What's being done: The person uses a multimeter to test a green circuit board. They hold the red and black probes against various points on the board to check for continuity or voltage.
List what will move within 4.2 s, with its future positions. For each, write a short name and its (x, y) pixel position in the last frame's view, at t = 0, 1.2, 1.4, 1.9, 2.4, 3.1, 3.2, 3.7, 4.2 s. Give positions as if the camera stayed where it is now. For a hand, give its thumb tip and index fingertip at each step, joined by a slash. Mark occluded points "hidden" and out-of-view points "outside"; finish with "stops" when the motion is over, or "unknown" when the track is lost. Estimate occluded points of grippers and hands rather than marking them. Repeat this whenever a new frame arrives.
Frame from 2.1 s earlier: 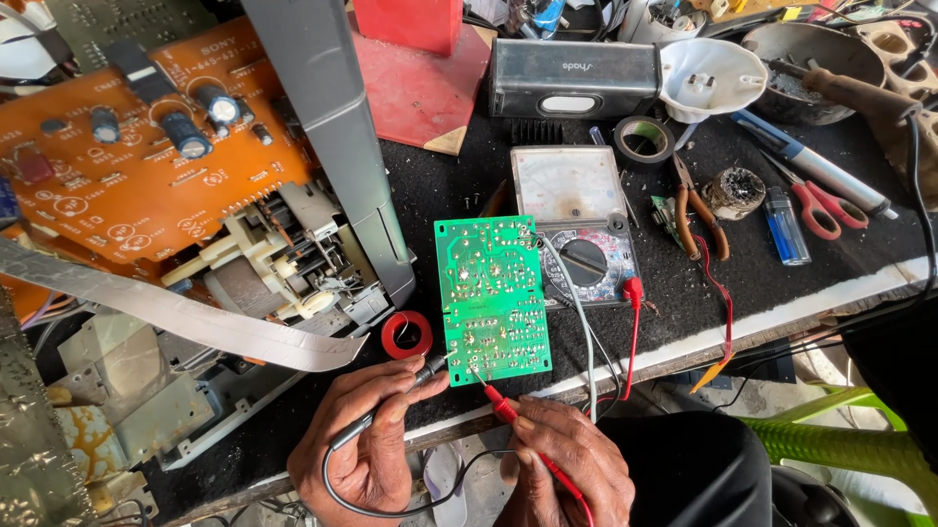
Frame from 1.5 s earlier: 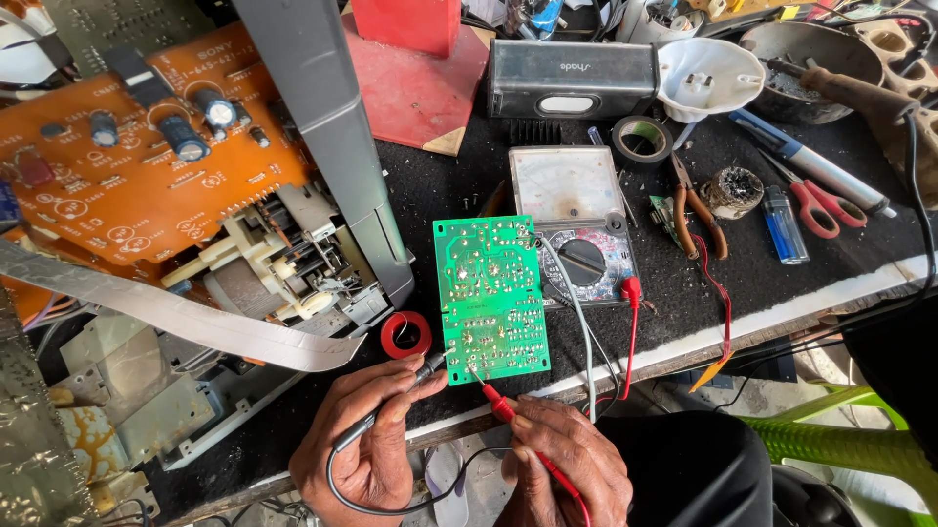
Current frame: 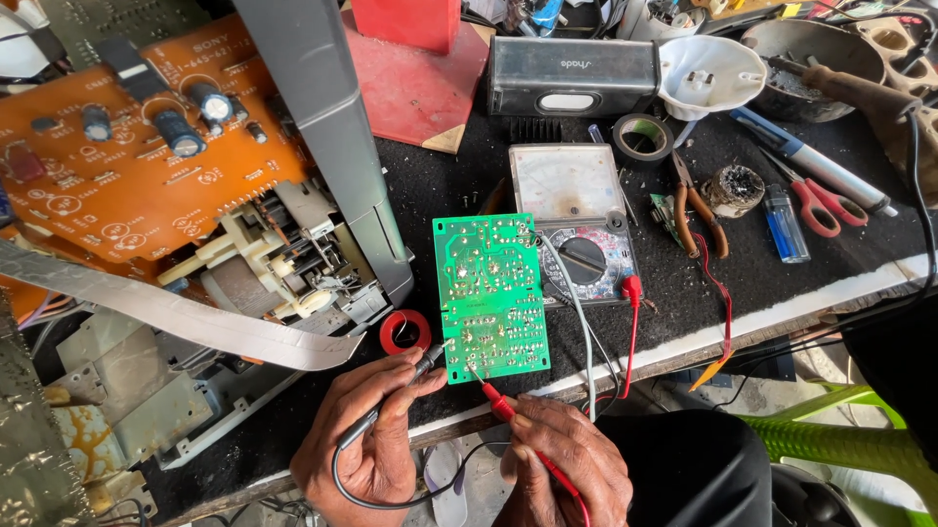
black multimeter probe: (391, 394) (390, 397) (392, 395) (391, 395) (392, 396) (391, 414) stops
left hand: (395, 389)/(407, 369) (401, 392)/(408, 374) (402, 391)/(409, 372) (397, 391)/(410, 371) (399, 393)/(409, 372) (393, 411)/(417, 391) (397, 414)/(421, 394) (408, 409)/(426, 392) (404, 410)/(425, 394)

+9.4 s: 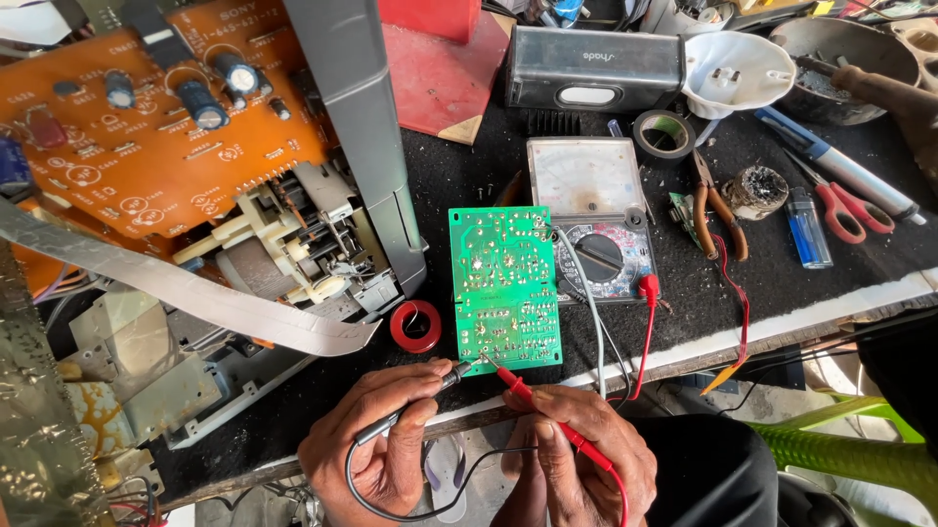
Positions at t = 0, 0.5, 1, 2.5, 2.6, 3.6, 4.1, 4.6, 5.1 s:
red multimeter probe: (539, 407) (543, 408) (539, 408) (538, 407) (539, 406) (540, 405) (537, 405) (539, 406) (593, 409)
right hand: (541, 423)/(537, 395) (543, 424)/(534, 398) (540, 421)/(531, 400) (544, 420)/(529, 399) (546, 414)/(530, 399) (546, 418)/(535, 399) (544, 421)/(531, 398) (543, 419)/(532, 400) (579, 413)/(587, 409)

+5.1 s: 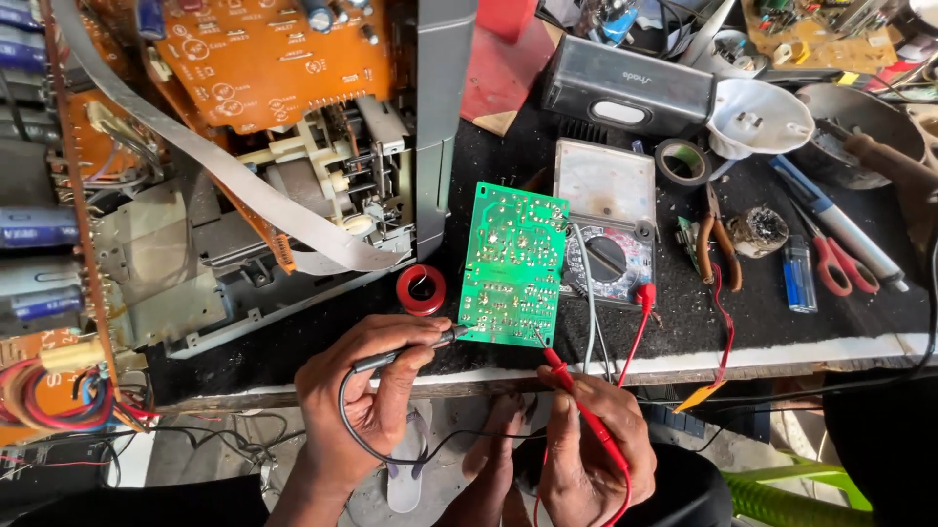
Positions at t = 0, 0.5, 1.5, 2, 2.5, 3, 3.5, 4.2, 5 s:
red multimeter probe: (576, 392) (584, 397) (572, 405) (571, 405) (565, 405) (557, 401) stops
black multimeter probe: (407, 350) (441, 372) (458, 381) stops
left hand: (422, 345)/(434, 339) (440, 367)/(464, 356) (467, 380)/(480, 360) (472, 380)/(481, 361) stops
right hand: (562, 394)/(571, 391) (573, 406)/(577, 395) (566, 416)/(567, 400) (567, 414)/(567, 401) (559, 413)/(559, 395) (550, 410)/(551, 388) (551, 405)/(549, 383) stops

